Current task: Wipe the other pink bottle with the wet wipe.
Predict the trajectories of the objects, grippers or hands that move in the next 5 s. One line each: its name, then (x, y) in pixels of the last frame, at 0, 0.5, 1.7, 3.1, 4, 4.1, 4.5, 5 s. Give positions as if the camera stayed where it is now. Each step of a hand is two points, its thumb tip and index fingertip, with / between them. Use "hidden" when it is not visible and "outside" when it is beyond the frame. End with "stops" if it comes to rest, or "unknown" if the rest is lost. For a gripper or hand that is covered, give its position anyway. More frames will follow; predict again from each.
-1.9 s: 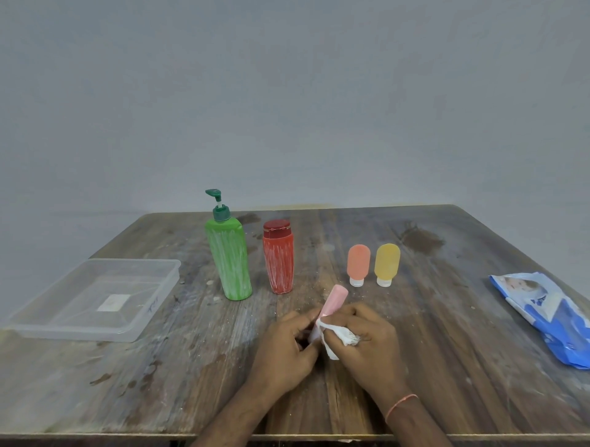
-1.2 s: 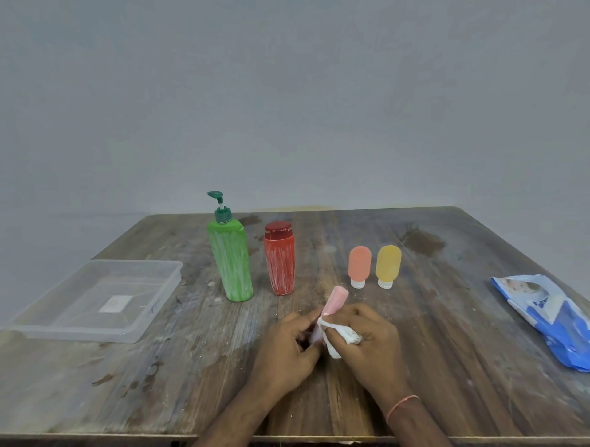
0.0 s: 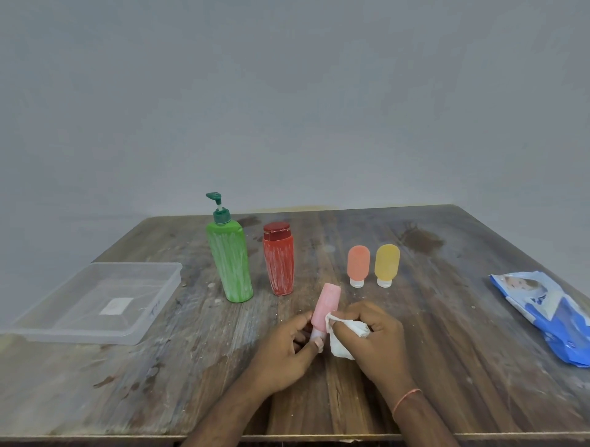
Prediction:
white wet wipe: (346, 333) (355, 320) (363, 313) (331, 335) (331, 335) (330, 336) (353, 317) (337, 330)
left hand: (322, 340)/(329, 317) (321, 340)/(329, 314) (327, 343)/(332, 318) (321, 339)/(323, 336) (319, 339)/(326, 317) (317, 338)/(322, 307) (322, 341)/(317, 311) (317, 333)/(310, 307)
right hand: (333, 322)/(338, 321) (344, 313)/(347, 304) (347, 314)/(360, 299) (325, 338)/(323, 320) (323, 340)/(324, 320) (321, 339)/(323, 321) (342, 321)/(349, 305) (328, 331)/(332, 314)

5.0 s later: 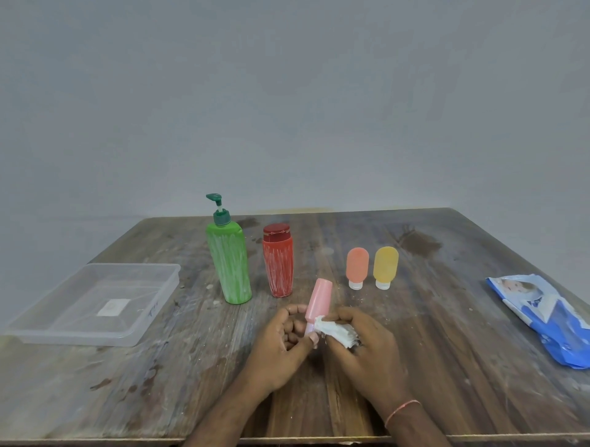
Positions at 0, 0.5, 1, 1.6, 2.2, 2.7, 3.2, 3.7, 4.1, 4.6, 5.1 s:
small pink bottle: (318, 306) (322, 306) (305, 301) (310, 304) (304, 303) (314, 305) (317, 307) (320, 307) (323, 308) stops
left hand: (316, 335)/(310, 309) (319, 336)/(314, 310) (298, 326)/(305, 304) (308, 327)/(315, 318) (301, 320)/(314, 328) (313, 326)/(315, 340) (316, 328)/(317, 337) (318, 332)/(323, 326) (318, 334)/(324, 328) (320, 337)/(329, 319) (318, 338)/(327, 321)
right hand: (328, 333)/(332, 316) (327, 333)/(329, 318) (321, 338)/(322, 320) (319, 337)/(314, 323) (328, 326)/(333, 320) (325, 325)/(330, 317) (327, 327)/(332, 326) (321, 334)/(321, 321) (323, 334)/(325, 320) (320, 333)/(323, 319) (318, 337)/(318, 324)

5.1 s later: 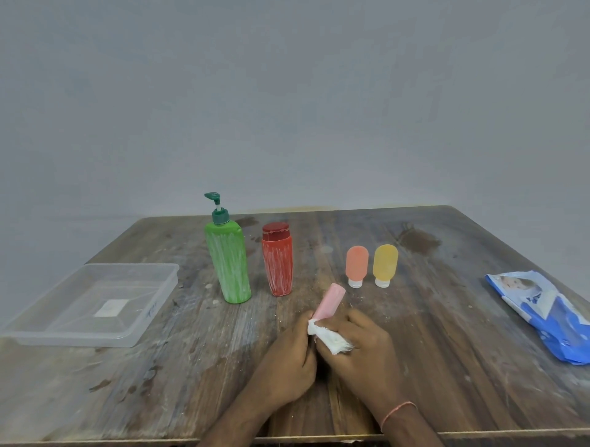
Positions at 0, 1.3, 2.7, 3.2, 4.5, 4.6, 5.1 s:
white wet wipe: (329, 337) (342, 329) (352, 321) (351, 322) (362, 320) (365, 315) (363, 320)
left hand: (319, 338)/(327, 320) (320, 334)/(328, 322) (317, 328)/(324, 335) (318, 329)/(326, 327) (325, 335)/(329, 326) (322, 335)/(329, 322) (314, 337)/(325, 311)
right hand: (319, 336)/(319, 324) (328, 327)/(339, 329) (339, 316)/(347, 316) (336, 318)/(345, 317) (346, 314)/(359, 320) (347, 311)/(358, 312) (345, 313)/(356, 319)

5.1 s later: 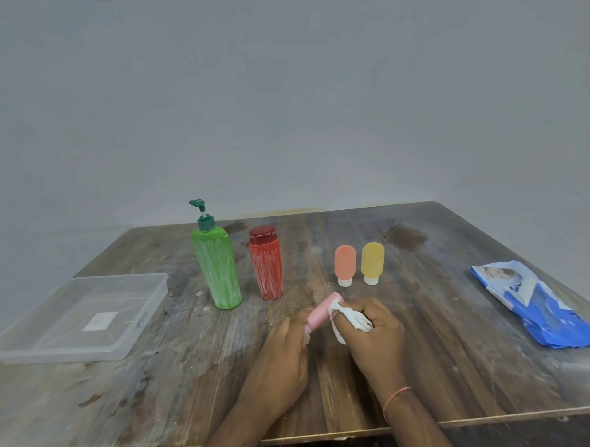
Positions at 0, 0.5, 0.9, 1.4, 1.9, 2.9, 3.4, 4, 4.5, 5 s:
small pink bottle: (321, 314) (319, 314) (323, 316) (318, 310) (323, 324) (318, 311) (297, 302) (301, 297) stops
white wet wipe: (350, 318) (348, 315) (356, 306) (320, 336) (352, 311) (350, 317) (317, 331) (319, 334) stops
left hand: (304, 338)/(314, 311) (303, 339)/(314, 324) (310, 340)/(316, 314) (305, 343)/(316, 323) (308, 342)/(319, 315) (313, 335)/(320, 347) (296, 326)/(309, 315) (291, 320)/(302, 317) (294, 325)/(292, 311) (297, 326)/(302, 313)
right hand: (334, 312)/(344, 317) (332, 313)/(338, 309) (347, 309)/(346, 293) (308, 330)/(305, 317) (344, 313)/(340, 301) (335, 307)/(325, 303) (303, 332)/(308, 321) (304, 328)/(308, 323) stops

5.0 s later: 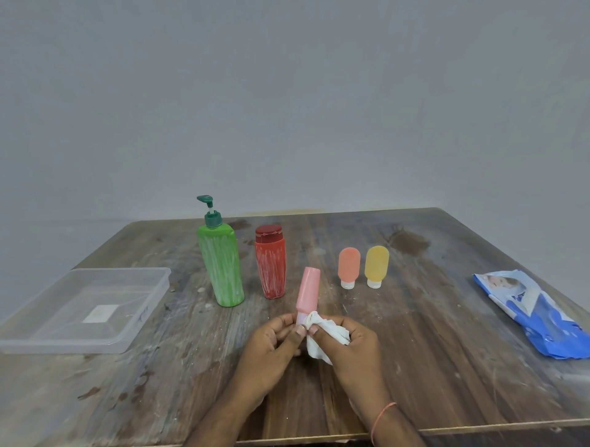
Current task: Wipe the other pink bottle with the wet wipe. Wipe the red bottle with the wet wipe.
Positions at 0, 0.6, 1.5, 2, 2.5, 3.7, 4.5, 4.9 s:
small pink bottle: (307, 296) (301, 300) (320, 276) (319, 266) stops
white wet wipe: (327, 334) (326, 332) (382, 348) (383, 344) (383, 345) (383, 342) (364, 353) (341, 345)
red bottle: (271, 261) (271, 261) (271, 261) (271, 261) (271, 261) (272, 262) (285, 302) (285, 306)
left hand: (301, 327)/(306, 314) (295, 327)/(312, 321) (320, 297)/(317, 285) (316, 285)/(313, 276) (322, 283)/(315, 275) (291, 285)/(255, 252) (266, 277)/(302, 275) (252, 279)/(299, 283)
right hand: (313, 330)/(316, 327) (311, 326)/(313, 322) (376, 342)/(364, 343) (377, 337)/(364, 338) (375, 338)/(363, 338) (375, 335)/(368, 343) (352, 359)/(351, 345) (329, 350)/(334, 346)

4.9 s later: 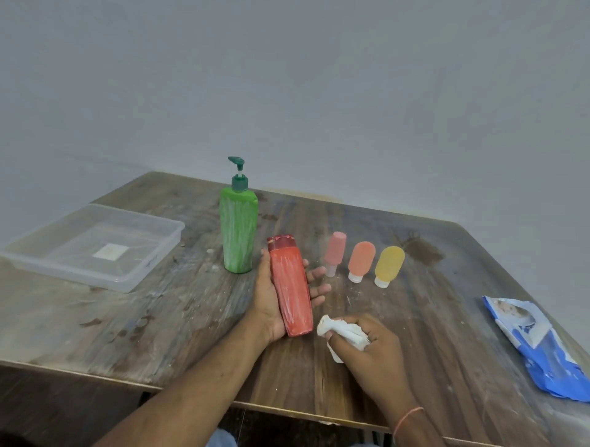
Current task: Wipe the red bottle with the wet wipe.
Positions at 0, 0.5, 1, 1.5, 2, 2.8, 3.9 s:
white wet wipe: (342, 334) (328, 327) (322, 335) (315, 339) (304, 335) (306, 329) (318, 327)
right hand: (328, 336)/(335, 333) (313, 327)/(317, 326) (308, 334)/(310, 329) (304, 336)/(305, 332) (293, 330)/(295, 321) (303, 328)/(308, 327) (309, 327)/(312, 327)

